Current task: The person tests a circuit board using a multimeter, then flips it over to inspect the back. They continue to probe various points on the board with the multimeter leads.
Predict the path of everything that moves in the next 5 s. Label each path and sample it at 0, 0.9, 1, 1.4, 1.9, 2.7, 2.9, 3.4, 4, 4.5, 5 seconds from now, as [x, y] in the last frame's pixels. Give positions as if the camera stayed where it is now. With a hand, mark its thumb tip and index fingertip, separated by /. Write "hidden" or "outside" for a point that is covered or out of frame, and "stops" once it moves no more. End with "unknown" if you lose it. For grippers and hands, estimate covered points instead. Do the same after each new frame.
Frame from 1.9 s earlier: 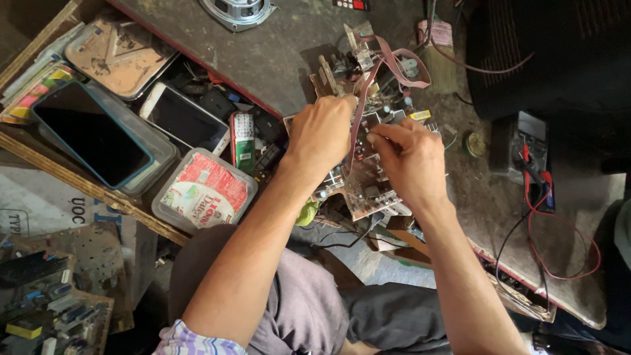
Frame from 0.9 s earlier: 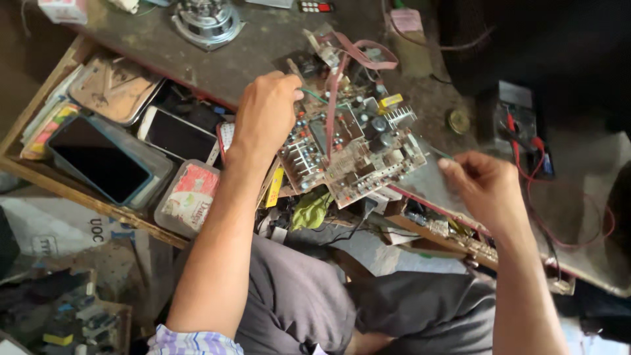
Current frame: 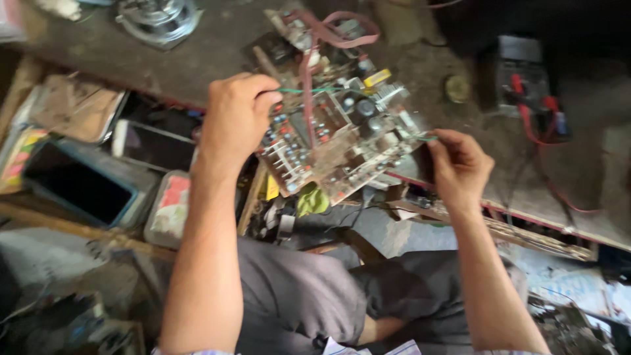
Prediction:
left hand: [277, 93]/[274, 85] [265, 89]/[265, 81] [265, 90]/[264, 81] [268, 93]/[265, 87] [269, 94]/[266, 90] [270, 94]/[265, 89] [269, 95]/[265, 89] [270, 96]/[264, 88] [271, 96]/[266, 89] [266, 97]/[265, 90] [266, 98]/[261, 97]
right hand: [435, 142]/[438, 134] [426, 143]/[429, 138] [426, 142]/[430, 138] [427, 144]/[432, 140] [432, 145]/[434, 141] [427, 144]/[430, 139] stops

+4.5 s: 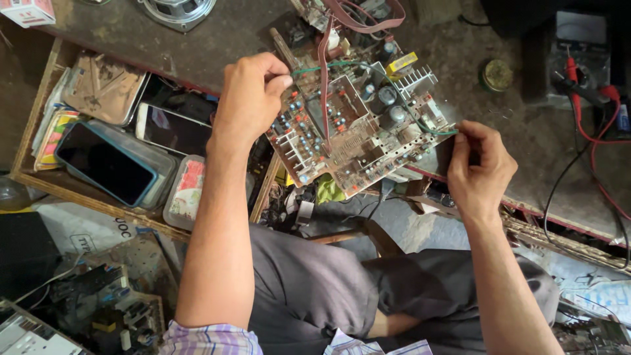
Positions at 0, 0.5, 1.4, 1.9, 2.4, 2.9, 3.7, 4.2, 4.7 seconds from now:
right hand: [462, 135]/[464, 128] [460, 136]/[465, 130] [452, 135]/[461, 123] [450, 133]/[457, 129] [446, 131]/[457, 130] [446, 131]/[456, 128] [446, 132]/[457, 122] stops

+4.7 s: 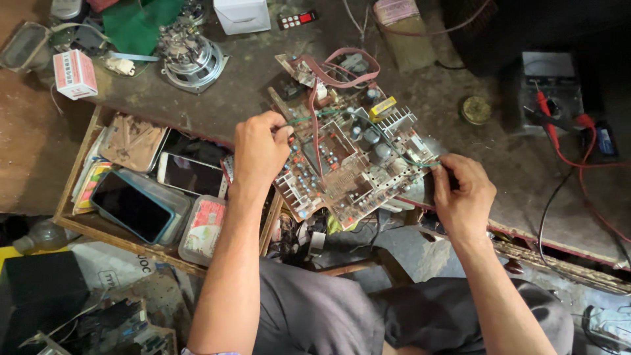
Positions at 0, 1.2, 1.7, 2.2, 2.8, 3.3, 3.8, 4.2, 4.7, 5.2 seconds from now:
green wire: [365, 119] [378, 110] stops
left hand: [289, 127]/[285, 126] [223, 137]/[202, 118] [292, 126]/[275, 109] [260, 126]/[245, 111] [263, 60]/[252, 48] [238, 84]/[229, 77] [350, 172]/[325, 167] [341, 168]/[325, 171] [337, 168]/[325, 170] [295, 117]/[291, 122]
right hand: [437, 166]/[442, 160] [459, 161]/[468, 152] [463, 161]/[467, 151] [466, 163]/[467, 156] [456, 150]/[456, 148] [480, 170]/[478, 187] [480, 175]/[483, 195] [479, 170]/[482, 192] [476, 168]/[481, 193] [477, 164]/[481, 185]

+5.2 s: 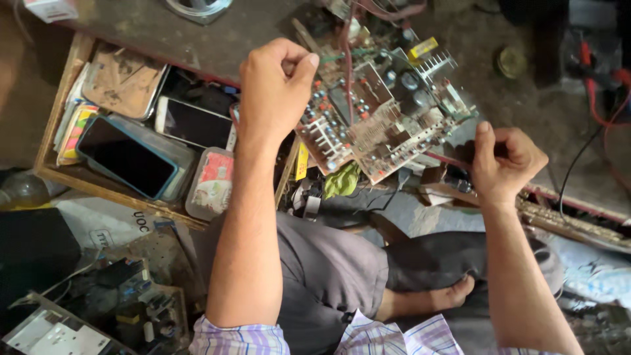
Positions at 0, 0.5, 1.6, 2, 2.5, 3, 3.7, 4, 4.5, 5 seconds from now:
circuit board: [377, 101] [377, 101] [377, 101] [377, 101] [377, 101] [377, 101] [435, 32] [483, 15] [493, 14] [493, 10]
left hand: [314, 56]/[308, 63] [331, 78]/[333, 81] [329, 44]/[324, 34] [340, 47]/[334, 41] [335, 16]/[334, 26] [306, 55]/[291, 61] [289, 10]/[302, 30] [283, 5]/[294, 19] [287, 9]/[296, 23] [289, 12]/[296, 23]
right hand: [486, 124]/[486, 145] [496, 124]/[491, 140] [478, 129]/[478, 144] [476, 129]/[477, 146] [476, 128]/[477, 146] [456, 145]/[465, 154] [502, 125]/[507, 127] [553, 85]/[567, 89] [558, 77]/[584, 64] [560, 76]/[578, 54]

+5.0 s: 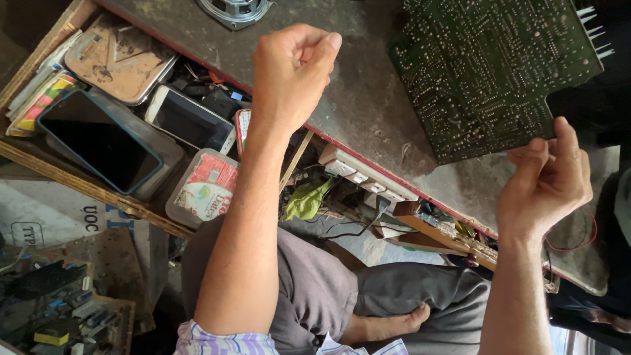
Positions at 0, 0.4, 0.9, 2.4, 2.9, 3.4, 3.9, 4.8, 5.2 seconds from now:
circuit board: [488, 74] [479, 73] [403, 104] [380, 111] [380, 111] [380, 111] [377, 102] [355, 120] [354, 107]
left hand: [337, 36]/[336, 46] [336, 32]/[335, 43] [339, 43]/[328, 77] [332, 57]/[296, 38] [348, 68]/[328, 44] [411, 131]/[390, 127] [406, 128]/[379, 126] [351, 163]/[353, 141] [341, 131]/[360, 105]
right hand: [542, 138]/[556, 123] [524, 145]/[533, 130] [420, 187]/[426, 176] [481, 174]/[482, 189] [470, 166]/[469, 183] [473, 166]/[468, 181] [467, 166]/[462, 181] [465, 160]/[465, 178] [471, 166]/[467, 182]

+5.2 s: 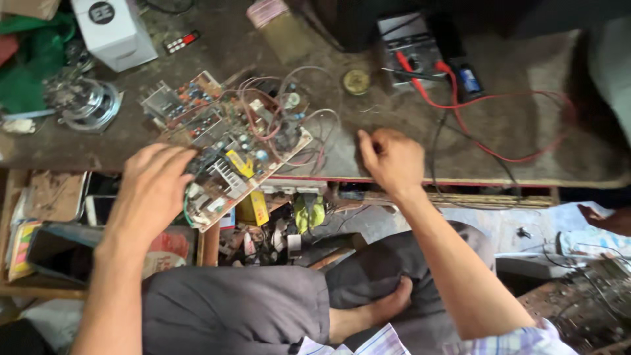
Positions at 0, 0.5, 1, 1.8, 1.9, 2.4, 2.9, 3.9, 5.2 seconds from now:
red multimeter probe: [405, 65] [405, 65] [412, 74] [530, 251] [483, 307] [189, 277] [244, 237] [243, 213] [246, 210]
black multimeter probe: [414, 75] [410, 77] [424, 95] [394, 184] [389, 198] [360, 284] [320, 242] [287, 197] [282, 190]
left hand: [191, 175]/[189, 149] [88, 304]/[63, 288] outside [138, 342]/[118, 345] outside [214, 268]/[198, 260] [253, 224]/[239, 218] [251, 207]/[238, 201] [252, 200]/[240, 196]
right hand: [361, 133]/[375, 147] [413, 90]/[422, 71] [419, 102]/[431, 83] [507, 242]/[505, 219] [446, 287]/[441, 263] [338, 294]/[328, 272] [327, 247]/[323, 238] [285, 199]/[287, 187] [277, 188]/[280, 178]

